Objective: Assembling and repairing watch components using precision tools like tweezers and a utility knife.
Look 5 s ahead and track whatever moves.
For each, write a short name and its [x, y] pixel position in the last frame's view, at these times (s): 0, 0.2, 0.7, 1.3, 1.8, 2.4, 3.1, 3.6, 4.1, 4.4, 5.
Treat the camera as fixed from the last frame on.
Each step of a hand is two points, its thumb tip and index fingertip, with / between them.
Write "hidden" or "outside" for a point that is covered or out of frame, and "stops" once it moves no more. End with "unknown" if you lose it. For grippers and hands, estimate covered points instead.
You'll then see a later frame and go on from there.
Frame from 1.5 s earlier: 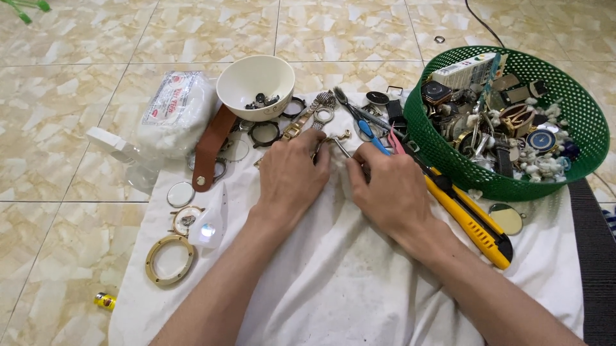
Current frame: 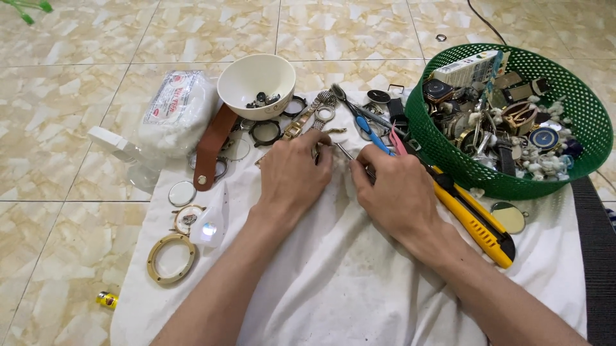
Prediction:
metal tweezers: [350, 158] [350, 157] [349, 158] [351, 154] [361, 172] [350, 156] [349, 155] [350, 154] [351, 151] [348, 157] [343, 159]
left hand: [321, 149]/[330, 142] [322, 151]/[329, 146] [323, 151]/[331, 147] [320, 147]/[313, 136] [320, 153]/[314, 147] [321, 151]/[315, 146] [321, 150]/[313, 148] [321, 150]/[314, 147] [322, 149]/[313, 147] [323, 140]/[314, 140] [325, 150]/[317, 127]

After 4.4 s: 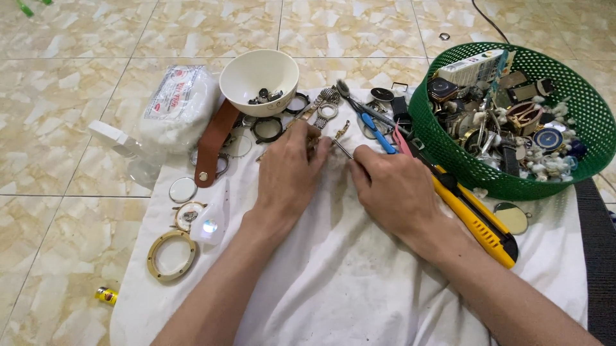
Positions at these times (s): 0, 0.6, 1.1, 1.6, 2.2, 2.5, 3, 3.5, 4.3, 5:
metal tweezers: [349, 155] [344, 157] [350, 154] [359, 149] hidden hidden hidden [362, 149] [356, 153] [350, 158]
left hand: [324, 138]/[315, 137] [326, 147]/[318, 124] [320, 145]/[314, 128] [316, 144]/[311, 132] [319, 145]/[310, 132] [319, 146]/[309, 134] [320, 147]/[307, 134] [317, 146]/[314, 128] [317, 144]/[316, 137] [327, 153]/[323, 149]
right hand: [353, 161]/[361, 170] [349, 160]/[352, 170] [355, 157]/[358, 170] [365, 156]/[371, 165] [355, 158]/[363, 165] [352, 159]/[364, 168] [357, 160]/[366, 165] [362, 158]/[371, 161] [362, 159]/[367, 166] [355, 164]/[360, 168]

